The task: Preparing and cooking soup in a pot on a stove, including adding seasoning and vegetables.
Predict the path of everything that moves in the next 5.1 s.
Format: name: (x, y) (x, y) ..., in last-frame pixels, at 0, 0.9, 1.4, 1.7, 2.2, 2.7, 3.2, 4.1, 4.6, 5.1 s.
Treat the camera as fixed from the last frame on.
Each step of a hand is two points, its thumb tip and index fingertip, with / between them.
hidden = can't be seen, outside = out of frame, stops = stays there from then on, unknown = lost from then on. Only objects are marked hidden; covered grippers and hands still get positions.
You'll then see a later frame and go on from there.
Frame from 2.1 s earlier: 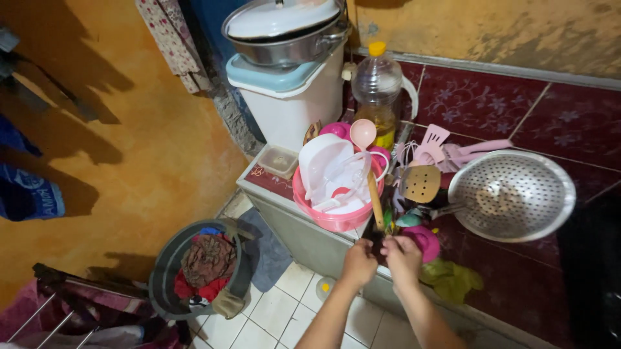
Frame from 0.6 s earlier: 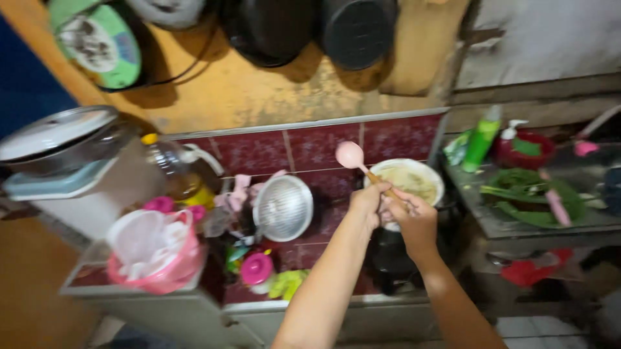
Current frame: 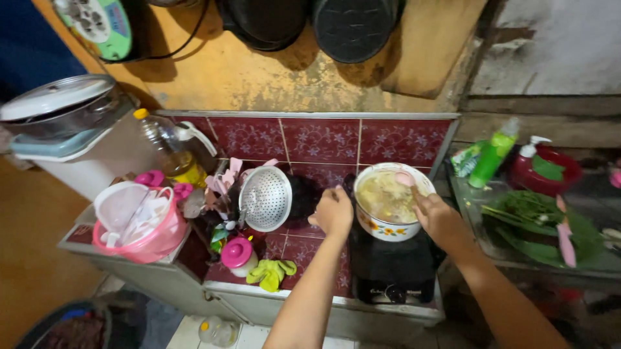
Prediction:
pink ladle with wooden handle: (413, 192) (412, 195) (412, 183) (410, 203) (407, 210) (410, 186) (400, 194) (413, 196) (409, 186) (417, 210)
left hand: (340, 186)/(339, 193) (350, 209)/(339, 198) (357, 214)/(344, 201) (358, 216)/(347, 202) (361, 221)/(357, 216) (361, 220)/(355, 217) (356, 219)/(348, 215) stops
right hand: (415, 208)/(415, 196) (441, 180)/(437, 189) (421, 196)/(420, 186) (412, 216)/(406, 199) (421, 194)/(422, 201) (438, 179)/(434, 184) (401, 208)/(399, 200) (443, 180)/(439, 187) (419, 200)/(415, 190) (417, 206)/(417, 205)

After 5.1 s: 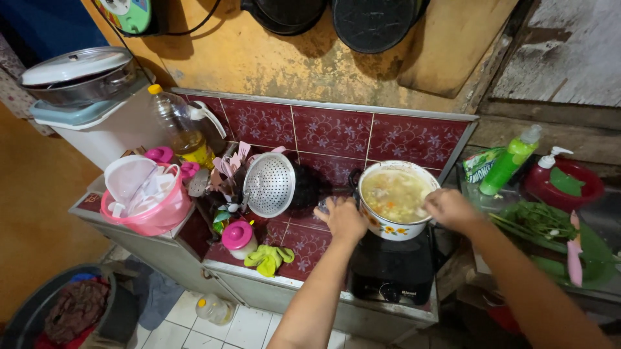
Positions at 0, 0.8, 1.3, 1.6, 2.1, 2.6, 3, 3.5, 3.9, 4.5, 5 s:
pink ladle with wooden handle: (423, 210) (418, 191) (424, 194) (407, 200) (414, 198) (425, 190) (417, 193) (425, 202) (430, 202) (423, 188) (428, 207)
left hand: (364, 213)/(354, 207) (373, 222)/(358, 213) (350, 218)/(347, 208) (347, 218)/(343, 209) (351, 218)/(346, 210) (374, 225)/(360, 216) (363, 220)/(358, 216) (360, 225)/(357, 216) (359, 229)/(357, 219) (361, 228)/(358, 218) (365, 230)/(363, 220)
right hand: (425, 206)/(424, 205) (449, 188)/(444, 188) (423, 210)/(425, 200) (404, 199)/(405, 190) (440, 192)/(434, 194) (444, 188)/(442, 187) (421, 214)/(416, 197) (428, 198)/(426, 198) (460, 189)/(455, 199) (436, 209)/(437, 197) (436, 247)/(443, 228)

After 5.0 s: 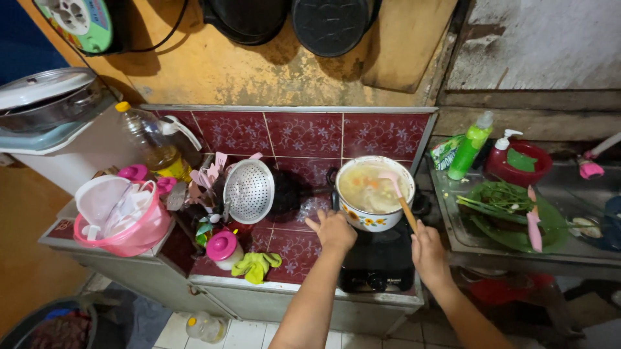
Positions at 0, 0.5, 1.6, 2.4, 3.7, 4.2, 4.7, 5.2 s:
pink ladle with wooden handle: (402, 201) (401, 202) (372, 183) (171, 180) (129, 195) (114, 218) (114, 218) hidden
left hand: (346, 229)/(343, 219) (347, 231)/(342, 219) (303, 220)/(298, 210) (161, 219)/(150, 205) (145, 220)/(137, 205) (229, 200)/(224, 185) (424, 243)/(426, 224) (499, 238)/(500, 225)
right hand: (412, 237)/(417, 219) (415, 240)/(420, 223) (398, 210)/(398, 204) (218, 207)/(214, 212) (177, 219)/(188, 210) (262, 204)/(271, 198) (472, 282)/(475, 281) (565, 279)/(571, 277)

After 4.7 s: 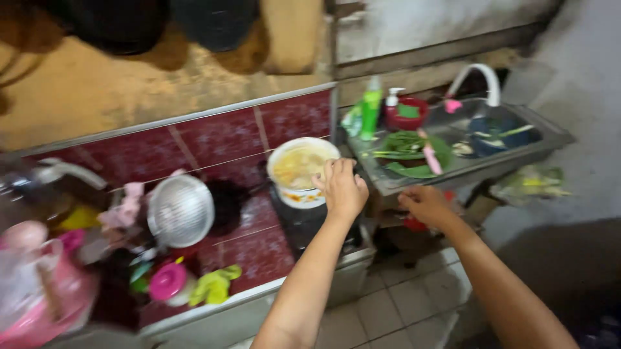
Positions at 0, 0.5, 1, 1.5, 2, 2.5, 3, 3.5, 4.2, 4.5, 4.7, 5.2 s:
pink kitchen knife: (428, 152) (428, 152) (435, 146) (448, 146) (454, 146) (457, 147) (453, 139) (427, 143) (447, 91) (503, 77) (498, 95) (509, 95)
green onion stalk: (400, 155) (400, 155) (400, 155) (400, 155) (400, 155) (400, 155) (400, 155) (411, 150) (449, 112) (449, 85) (451, 77) (471, 88)
left hand: (357, 179)/(354, 164) (407, 160)/(405, 150) (427, 150)/(422, 142) (418, 143)/(414, 133) (421, 149)/(415, 147) (422, 151)/(419, 152) (417, 141)/(416, 138) (389, 135)/(389, 132) (456, 119)/(441, 117) (444, 98)/(431, 105) (441, 93)/(430, 102) (453, 102)/(443, 102)
right hand: (400, 197)/(402, 197) (455, 174)/(459, 172) (432, 164)/(442, 157) (452, 148)/(457, 155) (460, 147)/(464, 158) (464, 149)/(467, 162) (453, 158)/(457, 157) (438, 154)/(437, 144) (452, 116)/(450, 107) (491, 89)/(488, 93) (506, 98)/(493, 100) (520, 83)/(502, 85)

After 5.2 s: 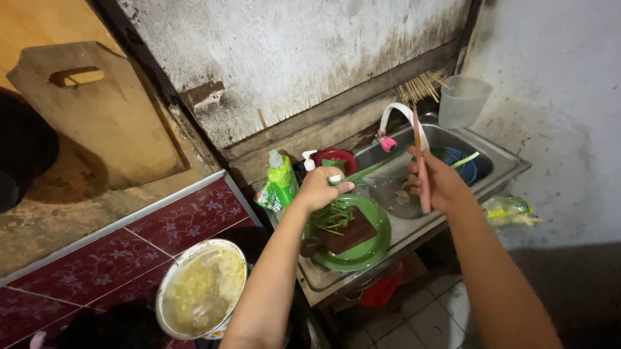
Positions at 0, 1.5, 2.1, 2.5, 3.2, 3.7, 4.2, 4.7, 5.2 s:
pink kitchen knife: (421, 162) (383, 157) (399, 176) (408, 143) (413, 177) (408, 192) (394, 185) (407, 181) (419, 177)
green onion stalk: (364, 174) (366, 171) (352, 147) (354, 146) (343, 139) (341, 133) (344, 141) (338, 158) (342, 152)
left hand: (353, 186)/(343, 185) (359, 180)/(352, 176) (343, 159)/(332, 164) (338, 161)/(329, 170) (333, 156)/(328, 167) (330, 153)/(325, 165) (331, 160)/(326, 170) (328, 169)/(318, 177) (331, 165)/(321, 174)
right hand: (428, 148)/(410, 151) (384, 162)/(388, 156) (398, 164)/(388, 173) (415, 136)/(399, 132) (400, 165)/(404, 168) (401, 177)/(409, 174) (400, 175)/(391, 179) (406, 177)/(406, 175) (405, 170)/(406, 182)

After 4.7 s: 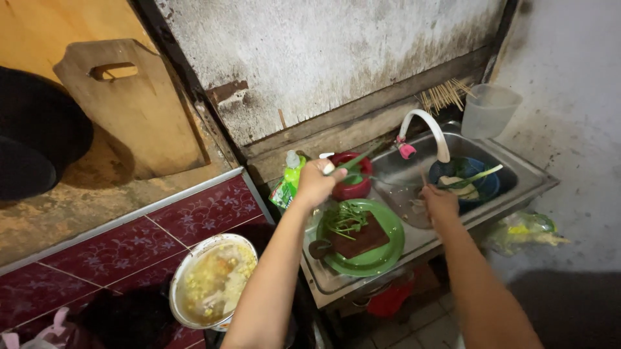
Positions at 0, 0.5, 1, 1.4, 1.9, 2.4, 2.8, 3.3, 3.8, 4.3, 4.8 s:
pink kitchen knife: (426, 189) (438, 185) (408, 180) (388, 161) (373, 170) (389, 180) (396, 183) (389, 196) (381, 192) (366, 232) (349, 211)
green onion stalk: (356, 161) (360, 154) (366, 161) (359, 161) (357, 196) (347, 206) (343, 204) (343, 222) (332, 236) (323, 217) (293, 253)
left hand: (345, 172)/(335, 179) (348, 167)/(338, 176) (360, 169)/(351, 179) (355, 161)/(356, 171) (354, 161)/(363, 171) (354, 166)/(361, 175) (345, 166)/(357, 175) (363, 182)/(363, 187) (348, 207)/(349, 204) (327, 214)/(316, 211) (330, 233)/(324, 230)
right hand: (425, 185)/(424, 183) (424, 177)/(424, 189) (375, 184)/(376, 153) (366, 159)/(367, 157) (363, 163)/(360, 166) (371, 175)/(380, 174) (397, 192)/(399, 182) (384, 197)/(383, 192) (379, 194)/(372, 191) (358, 249)/(368, 240) (352, 221)/(356, 219)

